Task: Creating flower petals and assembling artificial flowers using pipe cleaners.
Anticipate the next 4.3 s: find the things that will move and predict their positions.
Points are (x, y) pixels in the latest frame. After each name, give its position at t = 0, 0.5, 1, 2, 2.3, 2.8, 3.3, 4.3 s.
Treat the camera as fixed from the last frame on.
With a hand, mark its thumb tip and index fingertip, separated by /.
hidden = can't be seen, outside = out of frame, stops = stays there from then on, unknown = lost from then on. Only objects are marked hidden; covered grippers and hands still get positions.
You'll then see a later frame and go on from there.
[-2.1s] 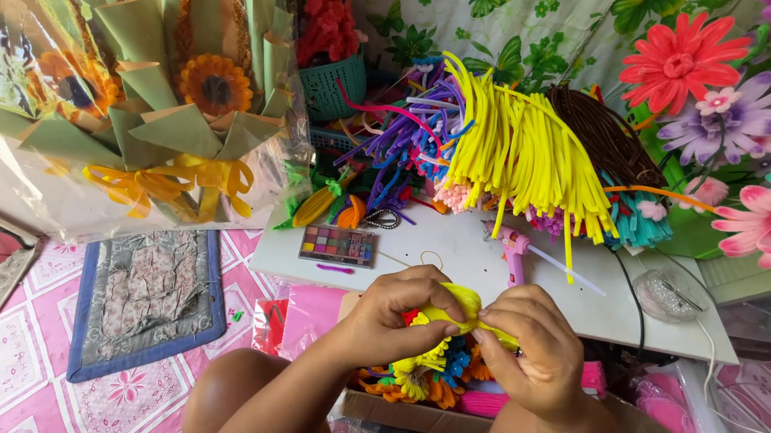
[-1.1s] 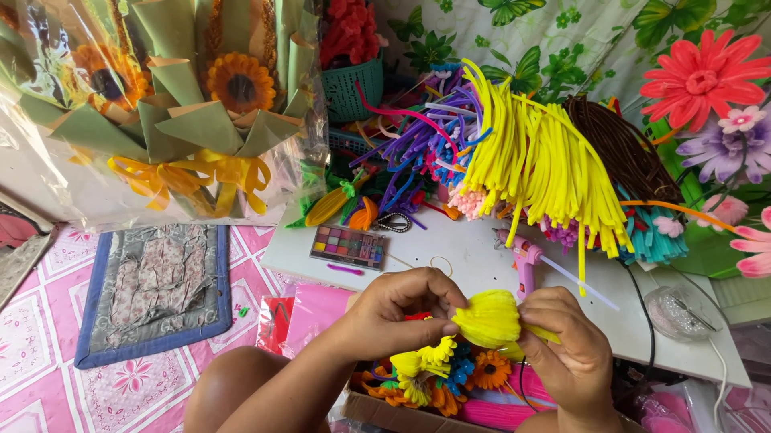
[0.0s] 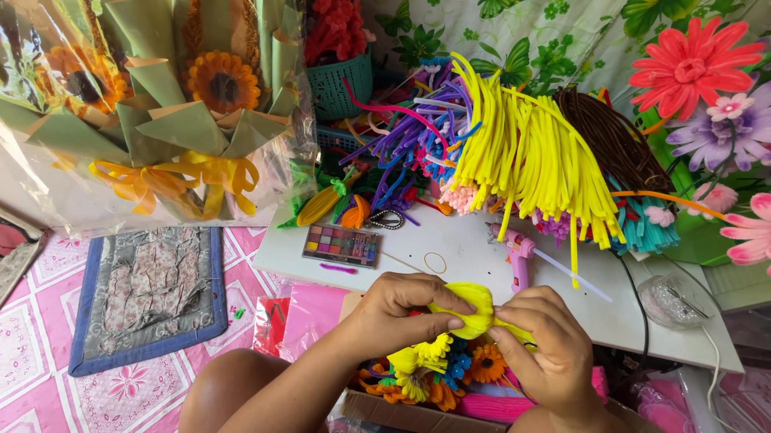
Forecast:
yellow cupped pipe cleaner petal: (467, 309) (464, 300) (457, 299) (473, 307) (470, 309) (474, 294) (464, 293) (451, 311)
left hand: (454, 327)/(465, 316) (465, 327)/(469, 276) (458, 324)/(462, 283) (433, 310)/(443, 293) (438, 314)/(440, 306) (416, 292)/(421, 269) (428, 294)/(435, 279) (422, 300)/(435, 286)
right hand: (490, 333)/(496, 316) (485, 328)/(493, 313) (476, 330)/(486, 313) (497, 328)/(502, 301) (493, 329)/(496, 303) (494, 318)/(476, 298) (476, 324)/(456, 306) (477, 327)/(454, 312)

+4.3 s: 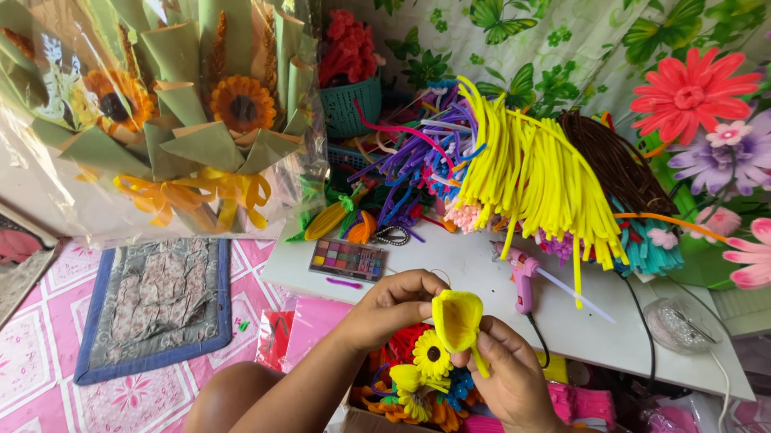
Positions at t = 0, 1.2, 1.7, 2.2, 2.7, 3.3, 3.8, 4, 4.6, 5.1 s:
yellow cupped pipe cleaner petal: (459, 321) (427, 255) (419, 250) stops
yellow pipe cleaner: (511, 232) (511, 232) (511, 232) (511, 232) (502, 262) (399, 329) (477, 269) (519, 219) (460, 212) (480, 201)
left hand: (431, 311)/(444, 297) (234, 214)/(237, 216) (385, 259)/(380, 257) (492, 267)/(485, 262) (458, 308)/(460, 306) (295, 348)/(302, 339) (356, 267)/(366, 255) (415, 272)/(415, 263) (456, 300)/(456, 300) (457, 290)/(459, 288)
right hand: (484, 340)/(462, 325) (435, 272)/(442, 262) (461, 298)/(464, 287) (523, 294)/(522, 290) (510, 313)/(509, 297) (497, 342)/(490, 328) (595, 316)/(586, 296) (583, 297)/(583, 286) (478, 304)/(473, 302) (480, 306)/(476, 305)

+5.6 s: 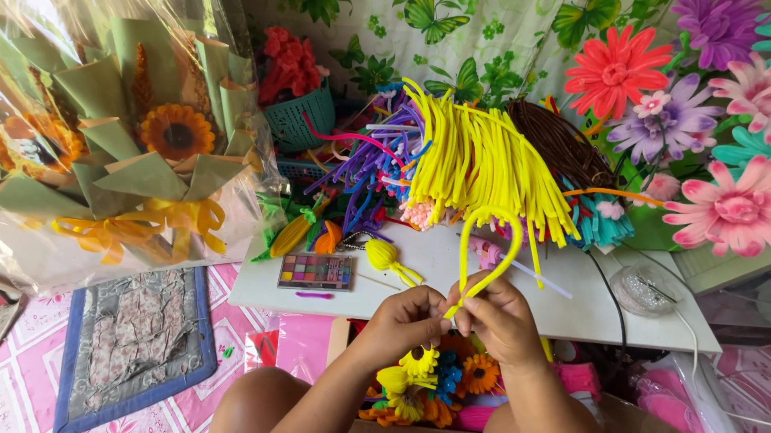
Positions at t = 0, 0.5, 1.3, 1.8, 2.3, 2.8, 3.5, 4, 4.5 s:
yellow pipe cleaner: (492, 213) (504, 207) (488, 212) (446, 214) (407, 258) (367, 262) (382, 292) (393, 309) (425, 293)
left hand: (445, 327)/(444, 318) (439, 327)/(438, 323) (438, 324)/(437, 325) (434, 307)/(433, 308) (431, 318)/(431, 309) (420, 303)/(422, 300) (368, 291)/(372, 278) (333, 275)/(350, 276) (364, 297)/(370, 287)
right hand: (470, 301)/(462, 291) (479, 293)/(470, 281) (473, 304)/(464, 298) (443, 308)/(441, 309) (438, 321)/(440, 323) (440, 322)/(435, 322) (453, 333)/(447, 342) (461, 345)/(454, 354) (492, 324)/(478, 322)

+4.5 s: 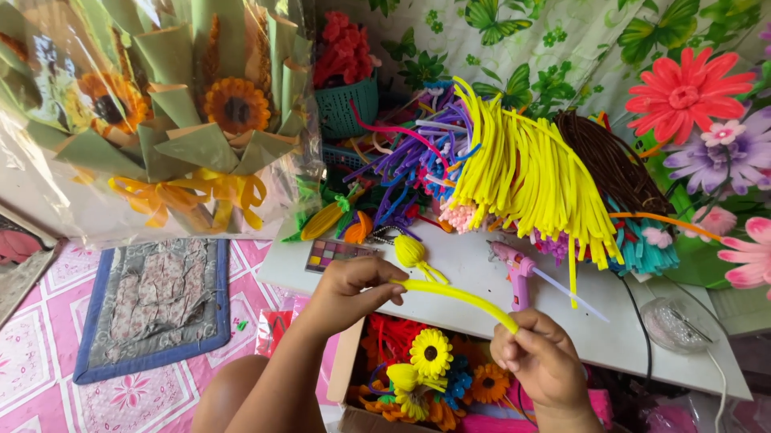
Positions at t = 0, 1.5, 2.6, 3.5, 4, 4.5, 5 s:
yellow pipe cleaner: (458, 295) (437, 299) (452, 316) (450, 327) (448, 331) (450, 333) (441, 308)
left hand: (395, 290)/(403, 281) (458, 320)/(461, 318) (455, 335)/(467, 313) (454, 333)/(458, 321) (449, 331)/(450, 326) (442, 325)/(442, 322) (450, 323)/(450, 316)
right hand: (522, 336)/(508, 332) (471, 334)/(473, 336) (480, 346)/(478, 346) (474, 359)/(479, 364) (476, 359)/(479, 362) (475, 361)/(481, 364) (516, 319)/(509, 305)

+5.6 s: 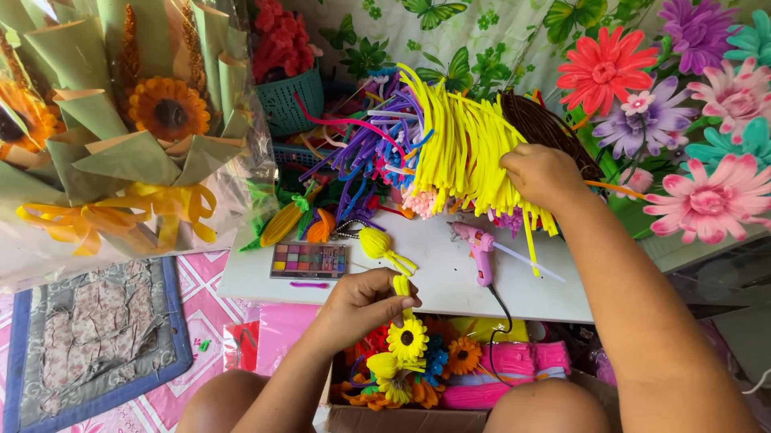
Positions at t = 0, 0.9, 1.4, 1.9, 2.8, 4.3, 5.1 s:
yellow pipe cleaner: (404, 292) (404, 304) (415, 312) (421, 315) (369, 286) (448, 333) (445, 413)
yellow pipe cleaner: hidden (449, 311) (453, 315) (455, 317) (466, 311) (463, 306) (533, 307)
left hand: (409, 303)/(411, 300) (408, 319)/(414, 310) (414, 328)/(415, 319) (422, 327)/(426, 315) (375, 290)/(372, 298) (438, 349)/(442, 343) (470, 399)/(465, 404)
right hand: (511, 170)/(507, 165) (477, 330)/(471, 328) (481, 330)/(473, 327) (479, 332)/(471, 330) (556, 291)/(544, 281) (487, 269)/(474, 266) (498, 388)/(473, 350)

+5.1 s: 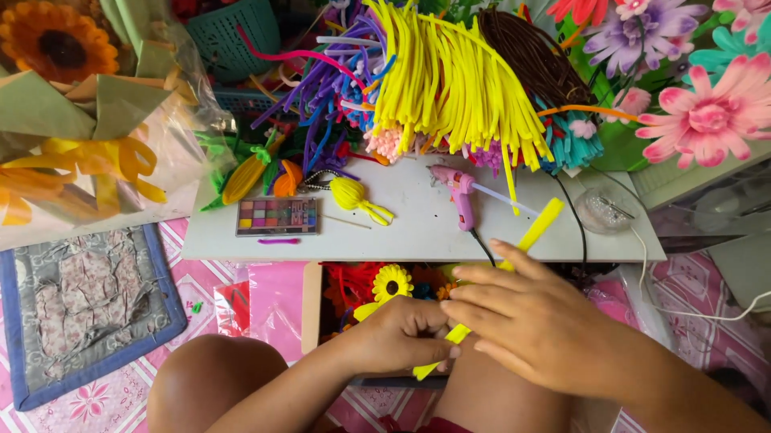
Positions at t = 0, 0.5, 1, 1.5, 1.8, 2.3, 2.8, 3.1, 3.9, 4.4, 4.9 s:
yellow pipe cleaner: (425, 368) (421, 320) (417, 279) hidden hidden hidden hidden hidden hidden hidden hidden
yellow pipe cleaner: (516, 255) (533, 285) (452, 295) (545, 279) (540, 281) (554, 282) (464, 360) (466, 303) (450, 303) (440, 314) (434, 300)
left hand: (451, 352)/(445, 358) (420, 356)/(424, 351) (404, 276)/(411, 293) (430, 326)/(434, 331) (428, 334)/(433, 331) (431, 327)/(429, 328) (432, 339)/(439, 342) (430, 324)/(430, 327) (433, 324)/(429, 327) (429, 324)/(426, 326) (423, 316)/(421, 317)
right hand: (476, 342)/(449, 305) (458, 342)/(464, 339) (473, 302)/(468, 304) (448, 325)/(448, 320) (453, 328)/(457, 329) (460, 322)/(456, 322) (448, 340)/(447, 332) (457, 322)/(458, 324) (457, 316)/(456, 320) (451, 316)/(435, 305) (442, 304)/(445, 308)

